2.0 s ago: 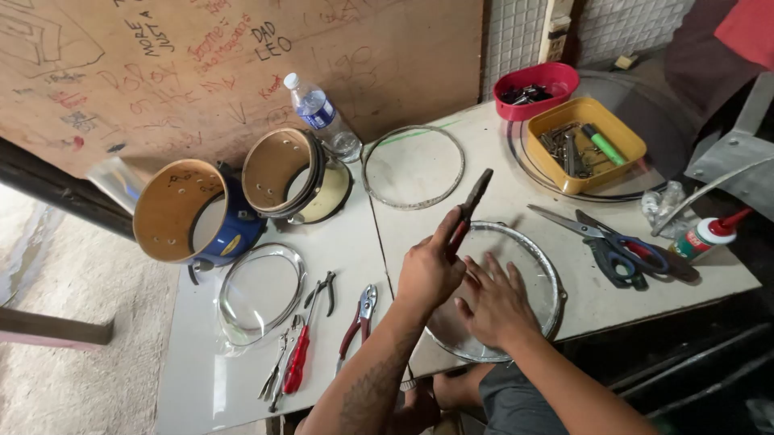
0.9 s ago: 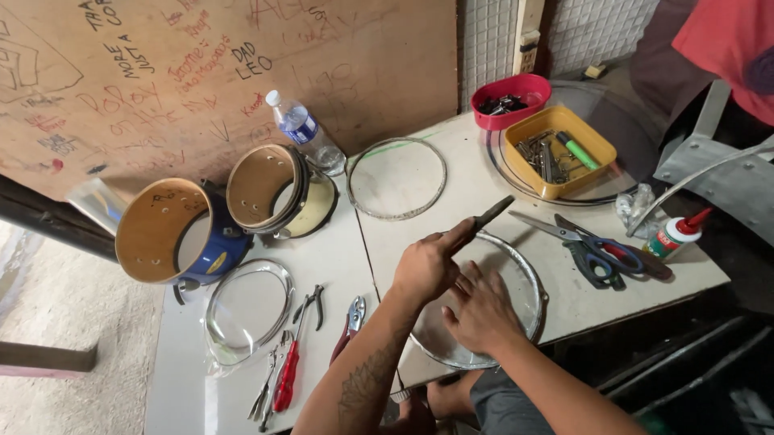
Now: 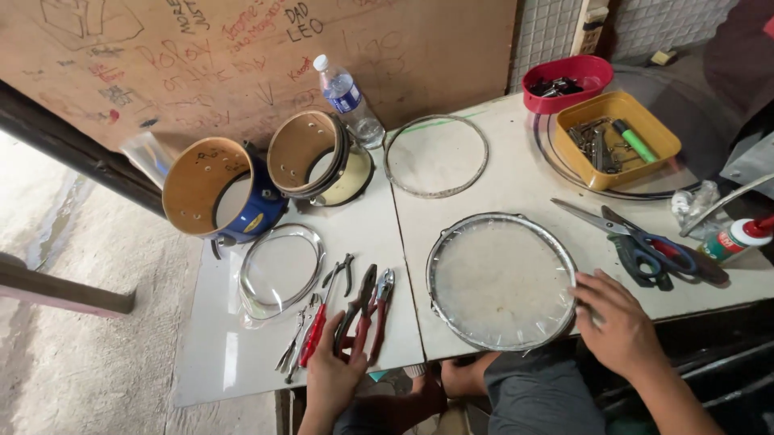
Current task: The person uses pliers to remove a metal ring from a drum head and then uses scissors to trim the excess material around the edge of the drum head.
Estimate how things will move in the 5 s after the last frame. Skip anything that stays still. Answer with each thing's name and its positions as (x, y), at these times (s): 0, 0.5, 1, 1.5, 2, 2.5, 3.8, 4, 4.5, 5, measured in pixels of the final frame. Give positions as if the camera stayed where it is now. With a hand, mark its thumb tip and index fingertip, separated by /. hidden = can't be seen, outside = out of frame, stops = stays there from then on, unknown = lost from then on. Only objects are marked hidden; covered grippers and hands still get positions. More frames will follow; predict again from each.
dark-jawed pliers with red and black handles: (360, 309) (414, 336) (412, 328) (423, 356) (450, 360) (450, 337) (343, 311) (349, 304) (346, 310) (346, 310)
metal drum hoop with lugs: (502, 282) (502, 282) (502, 282) (502, 282) (502, 282) (502, 282) (525, 258) (522, 282) (512, 289) (506, 289)
clear drum head with thin metal rim: (502, 282) (502, 282) (502, 282) (502, 282) (502, 282) (502, 282) (525, 259) (522, 282) (512, 289) (506, 289)
left hand: (363, 348)/(342, 314) (416, 382)/(398, 352) (416, 380)/(404, 332) (431, 397)/(412, 369) (440, 410)/(437, 370) (447, 383)/(439, 341) (348, 334)/(336, 309) (354, 336)/(343, 307) (397, 328)/(385, 303) (440, 285)/(432, 278)
right hand: (580, 309)/(571, 289) (512, 323)/(507, 297) (511, 322)/(507, 297) (513, 322)/(507, 296) (516, 314)/(506, 293) (529, 372)/(524, 342) (596, 266)/(606, 258) (608, 272)/(593, 280) (584, 295)/(590, 294) (565, 271)/(580, 264)

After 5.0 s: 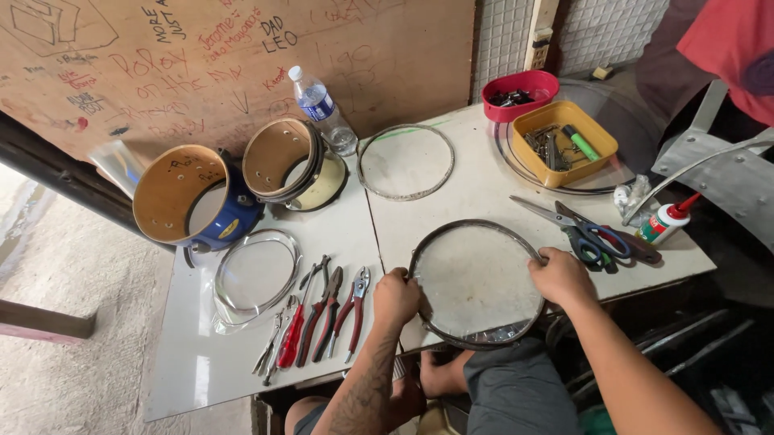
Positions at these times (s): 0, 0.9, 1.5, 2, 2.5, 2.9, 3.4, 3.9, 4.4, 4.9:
red-handled screwdriver: (295, 321) (295, 321) (295, 321) (295, 321) (295, 321) (301, 311) (326, 329) (390, 327) (391, 315) (399, 335)
metal drum hoop with lugs: (476, 283) (486, 327) (474, 366) (418, 356) (450, 281) (479, 266) (489, 264) stops
clear drum head with thin metal rim: (476, 283) (486, 327) (474, 366) (418, 356) (450, 279) (479, 266) (489, 264) stops
left hand: (415, 281)/(407, 276) (417, 273)/(412, 296) (405, 318)/(399, 341) (328, 336)/(337, 362) (329, 335)/(326, 321) (295, 349)/(299, 327) (331, 353)/(321, 329) (373, 354)/(374, 332) (367, 342)/(380, 324) (389, 357)/(387, 347)
right hand: (528, 260)/(541, 255) (535, 226)/(531, 258) (521, 269)/(516, 298) (482, 328)/(477, 325) (461, 305)/(488, 285) (469, 325)/(473, 311) (495, 330)/(495, 319) (523, 280)/(526, 265) (512, 262)/(526, 238) (515, 261)/(526, 239)

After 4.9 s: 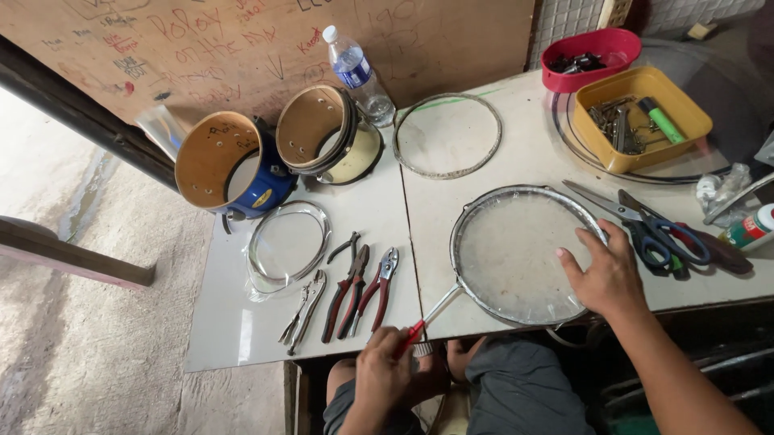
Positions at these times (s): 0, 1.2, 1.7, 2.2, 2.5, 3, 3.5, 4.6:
red-handled screwdriver: (423, 324) (465, 348) (448, 353) (439, 348) (445, 347) (454, 340) (444, 336) (355, 301)
metal drum hoop with lugs: (530, 255) (517, 250) (515, 246) (509, 244) (500, 244) (499, 246) (508, 246) (508, 246)
clear drum head with thin metal rim: (530, 255) (517, 250) (515, 246) (509, 244) (500, 244) (498, 244) (502, 244) (526, 315)
left hand: (412, 344)/(411, 334) (461, 363)/(450, 371) (467, 400)/(442, 366) (432, 371)/(430, 354) (434, 381)/(434, 356) (447, 375)/(443, 359) (433, 360)/(434, 347) (480, 286)/(452, 233)
right hand: (562, 255)/(578, 231) (526, 274)/(574, 253) (554, 282)/(568, 259) (510, 312)/(519, 301) (522, 300)/(524, 284) (553, 293)/(555, 267) (528, 318)/(543, 284) (602, 286)/(621, 255)

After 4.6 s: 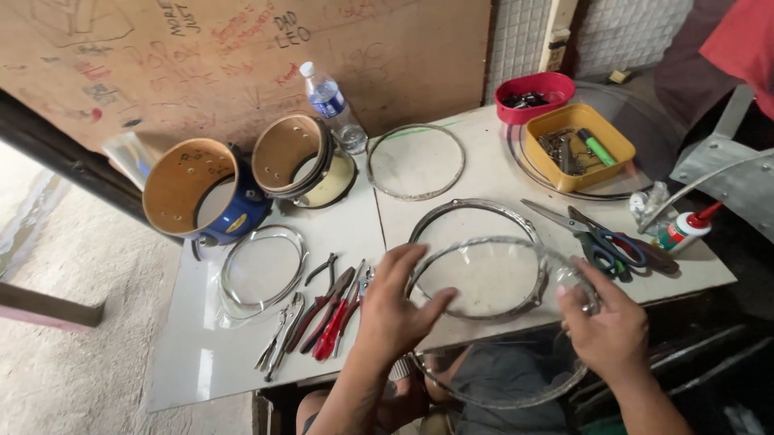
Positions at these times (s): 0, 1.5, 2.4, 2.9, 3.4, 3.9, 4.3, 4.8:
clear drum head with thin metal rim: (498, 323) (478, 374) (488, 374) (500, 374) (499, 365) (504, 372) (501, 372) (486, 364)
left hand: (456, 295)/(428, 247) (420, 292)/(410, 303) (425, 293)/(417, 305) (416, 299)/(418, 322) (473, 309)/(474, 275) (472, 300)/(455, 305) (464, 296)/(441, 301) (469, 323)/(455, 278)
right hand: (562, 291)/(575, 262) (492, 322)/(509, 281) (474, 290)/(480, 287) (516, 329)/(525, 284) (519, 310)/(518, 280) (518, 309)/(512, 278) (512, 309)/(506, 280) (490, 292)/(493, 284)

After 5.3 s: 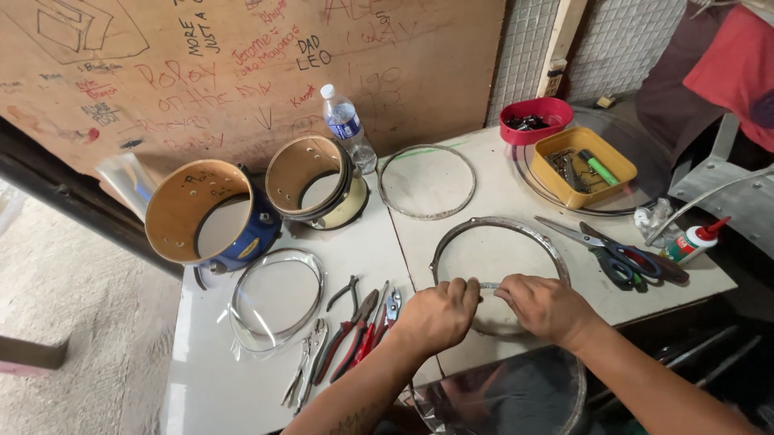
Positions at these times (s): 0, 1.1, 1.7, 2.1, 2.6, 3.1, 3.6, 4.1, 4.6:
clear drum head with thin metal rim: (497, 370) (556, 394) (571, 396) (577, 393) (566, 393) (526, 384) (541, 387) (569, 383) (612, 385)
left hand: (463, 302)/(472, 284) (504, 326)/(497, 296) (542, 302)/(523, 308) (524, 295)/(505, 306) (528, 331)/(499, 317) (500, 296)/(483, 305) (520, 308)/(505, 303) (547, 297)/(527, 304) (582, 299)/(558, 311)
right hand: (501, 293)/(504, 292) (563, 320)/(565, 304) (578, 303)/(579, 306) (601, 334)/(610, 302) (582, 317)/(582, 309) (535, 325)/(545, 297) (571, 317)/(567, 308) (586, 327)/(599, 304) (637, 316)/(642, 327)

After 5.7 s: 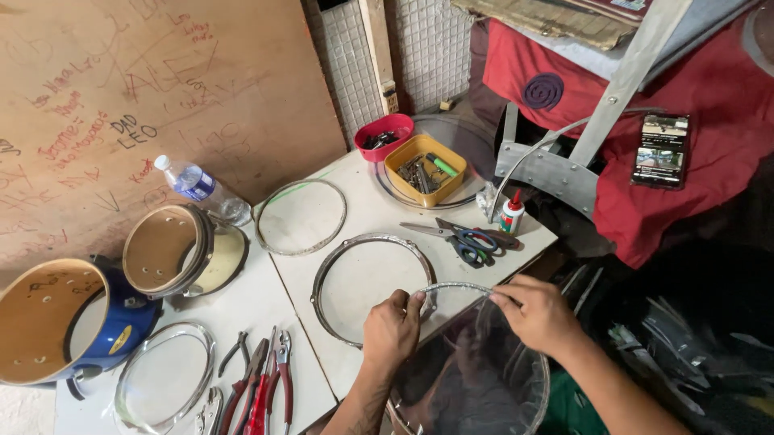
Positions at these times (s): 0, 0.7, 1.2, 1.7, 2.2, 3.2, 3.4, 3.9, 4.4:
clear drum head with thin metal rim: (466, 365) (429, 366) (408, 360) (394, 280) (377, 290) (305, 311) (294, 312) (318, 327) (375, 319)
left hand: (420, 293)/(405, 317) (390, 296)/(379, 307) (374, 291)/(357, 311) (416, 350)/(410, 335) (406, 367)/(395, 357) (333, 388)/(337, 380) (325, 394)/(325, 400) (306, 414)/(308, 417) (311, 376)/(327, 367)
right hand: (493, 296)/(493, 289) (485, 322)/(479, 313) (470, 330)/(461, 322) (458, 309)/(454, 299) (437, 314)/(433, 306) (376, 332)/(371, 329) (364, 343)/(367, 321) (408, 335)/(401, 324) (420, 360)/(419, 338)

